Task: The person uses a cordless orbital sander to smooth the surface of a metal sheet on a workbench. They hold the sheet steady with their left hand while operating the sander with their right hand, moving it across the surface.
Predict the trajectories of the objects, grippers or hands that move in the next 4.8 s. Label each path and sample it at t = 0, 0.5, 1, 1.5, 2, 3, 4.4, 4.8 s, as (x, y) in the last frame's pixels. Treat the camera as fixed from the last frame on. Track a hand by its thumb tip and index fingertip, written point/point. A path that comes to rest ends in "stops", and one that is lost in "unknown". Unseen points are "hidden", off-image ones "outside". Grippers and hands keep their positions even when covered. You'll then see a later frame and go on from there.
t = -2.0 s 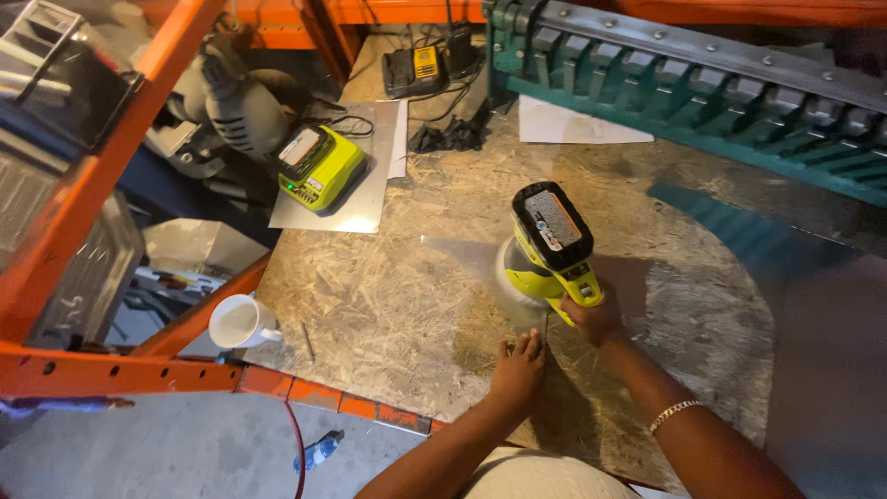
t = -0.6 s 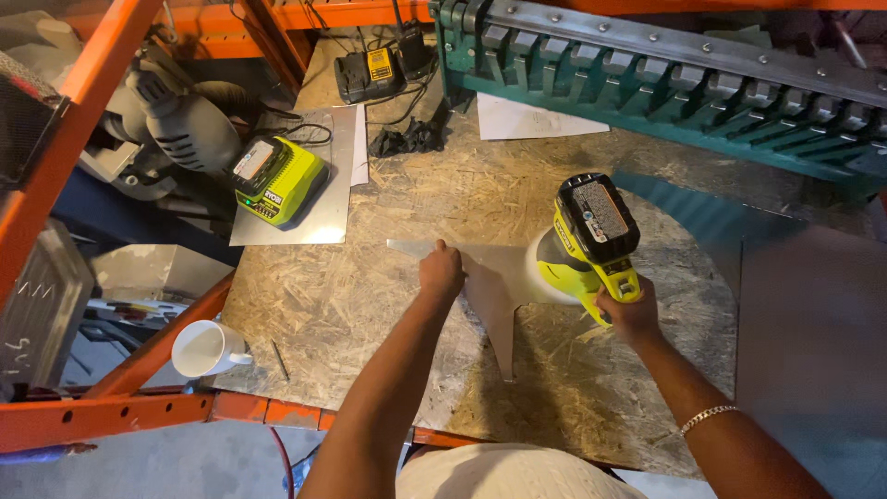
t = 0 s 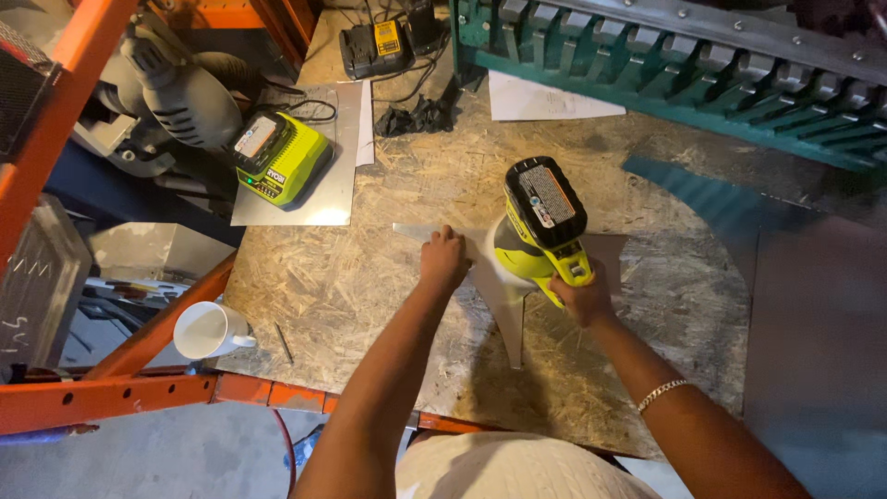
yellow-green cordless orbital sander: (541, 230) (519, 248) (537, 270) (545, 294) (543, 280) (543, 291) (537, 296) (580, 253)
left hand: (468, 266)/(459, 247) (441, 257)/(448, 251) (445, 256)/(459, 240) (453, 261)/(460, 240) (462, 269)/(461, 236) stops
right hand: (554, 280)/(554, 279) (531, 295)/(534, 291) (544, 320)/(545, 316) (553, 352)/(556, 344) (550, 337)/(551, 335) (549, 349)/(550, 346) (541, 354)/(547, 354) (573, 309)/(579, 309)

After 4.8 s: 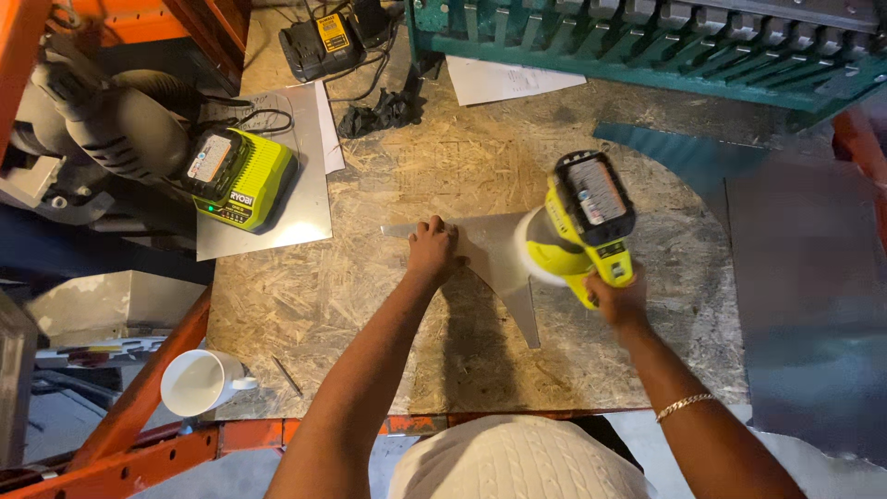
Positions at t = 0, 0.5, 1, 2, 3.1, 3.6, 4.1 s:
yellow-green cordless orbital sander: (581, 225) (611, 207) (576, 217) (566, 220) (562, 220) (598, 217) (584, 219)
right hand: (583, 280)/(590, 279) (609, 263)/(617, 264) (572, 269)/(587, 261) (569, 274)/(575, 270) (568, 272)/(572, 269) (600, 273)/(604, 270) (586, 274)/(592, 270)

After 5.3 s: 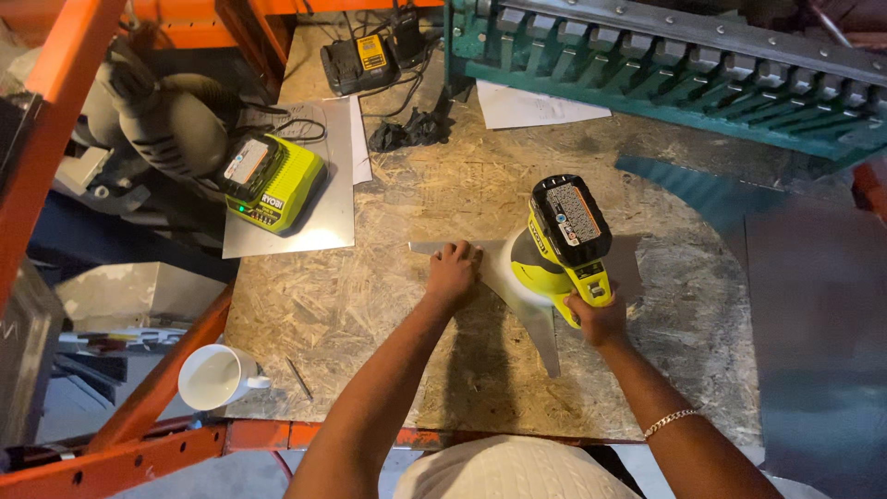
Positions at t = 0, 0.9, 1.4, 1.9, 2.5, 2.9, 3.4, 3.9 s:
yellow-green cordless orbital sander: (563, 247) (637, 242) (611, 244) (559, 256) (567, 297) (548, 306) (547, 253) (615, 239)
right hand: (570, 298)/(575, 297) (634, 294)/(636, 298) (607, 296)/(612, 300) (568, 308)/(574, 307) (577, 357)/(579, 358) (561, 362)/(567, 359) (555, 304)/(564, 297) (616, 292)/(623, 292)

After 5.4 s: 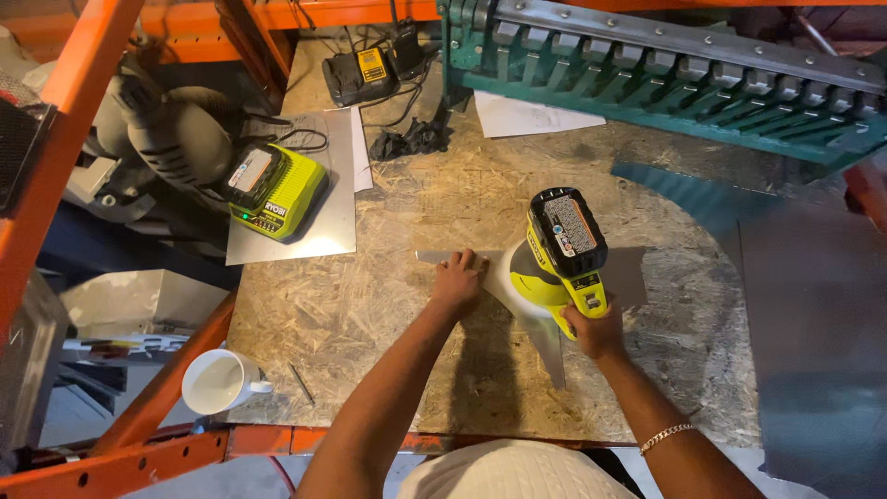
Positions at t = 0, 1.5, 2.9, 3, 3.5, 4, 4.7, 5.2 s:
yellow-green cordless orbital sander: (560, 258) (570, 302) (640, 255) (646, 256) (634, 255) (612, 250) (563, 249) (516, 243)
left hand: (476, 281)/(476, 276) (478, 279)/(480, 276) (478, 280)/(481, 269) (485, 282)/(489, 264) (533, 326)/(491, 264) (552, 339)/(549, 327) (555, 378)/(556, 344) (564, 386)/(558, 353)
right hand: (566, 314)/(571, 310) (582, 361)/(586, 358) (630, 305)/(639, 304) (638, 306)/(646, 305) (627, 307)/(637, 304) (609, 303)/(615, 299) (570, 299)/(576, 297) (530, 294)/(537, 294)

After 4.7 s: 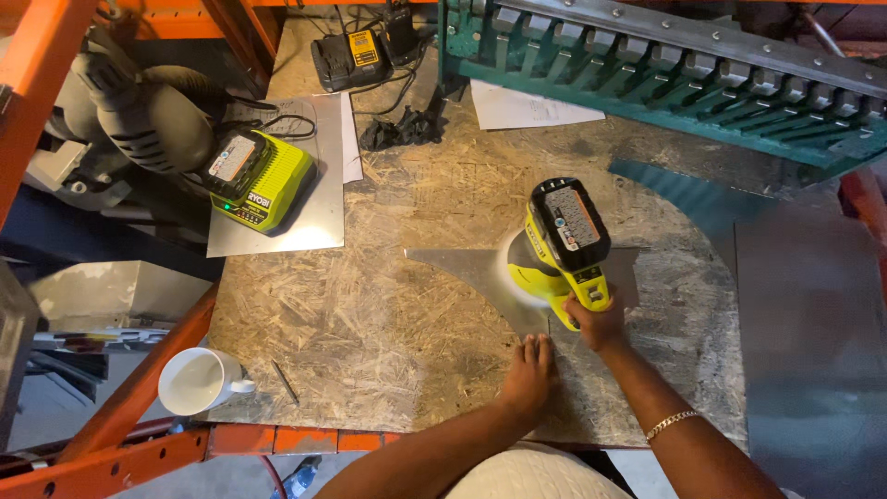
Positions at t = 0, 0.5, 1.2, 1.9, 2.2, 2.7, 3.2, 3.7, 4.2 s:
yellow-green cordless orbital sander: (560, 249) (512, 243) (449, 238) (490, 238) (547, 239) (625, 245) (637, 247) (601, 243) (578, 237)
left hand: (547, 379)/(549, 345) (556, 388)/(551, 354) (551, 382)/(549, 360) (545, 380)/(549, 347) (551, 380)/(549, 343) (551, 385)/(550, 344) (557, 382)/(557, 338) (562, 381)/(565, 342) (557, 374)/(534, 308)
right hand: (566, 301)/(572, 300) (525, 295)/(532, 296) (471, 287)/(479, 285) (507, 284)/(519, 288) (552, 290)/(560, 288) (623, 296)/(629, 294) (636, 297)/(643, 299) (611, 295)/(615, 292) (592, 284)/(596, 285)

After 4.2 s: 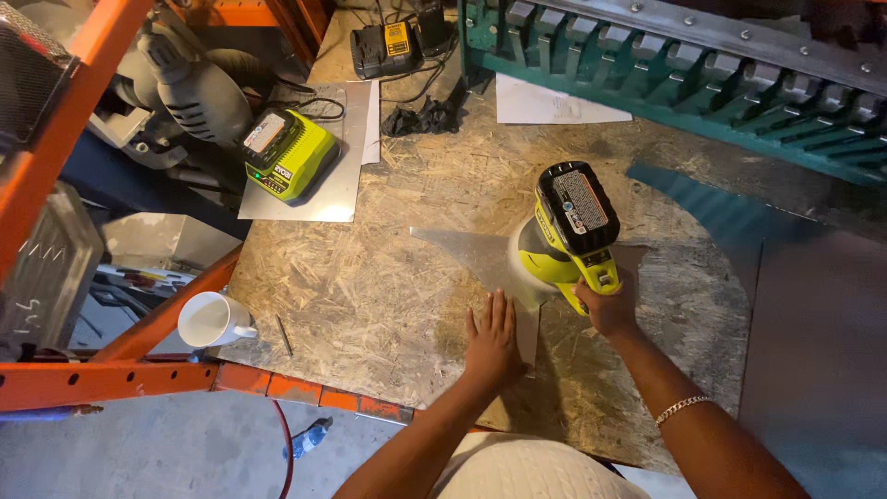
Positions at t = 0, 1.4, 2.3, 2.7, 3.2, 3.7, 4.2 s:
yellow-green cordless orbital sander: (568, 236) (591, 243) (598, 242) (636, 243) (595, 240) (510, 229) (453, 208)
left hand: (528, 368)/(513, 300) (527, 372)/(512, 292) (531, 369)/(539, 335) (538, 381)/(538, 324) (536, 363)/(538, 337) (533, 365)/(533, 350) (533, 363)/(533, 331)
right hand: (577, 285)/(579, 285) (588, 294)/(596, 294) (595, 291)/(601, 293) (629, 292)/(634, 298) (594, 290)/(601, 291) (526, 277)/(531, 278) (472, 255)/(476, 254)

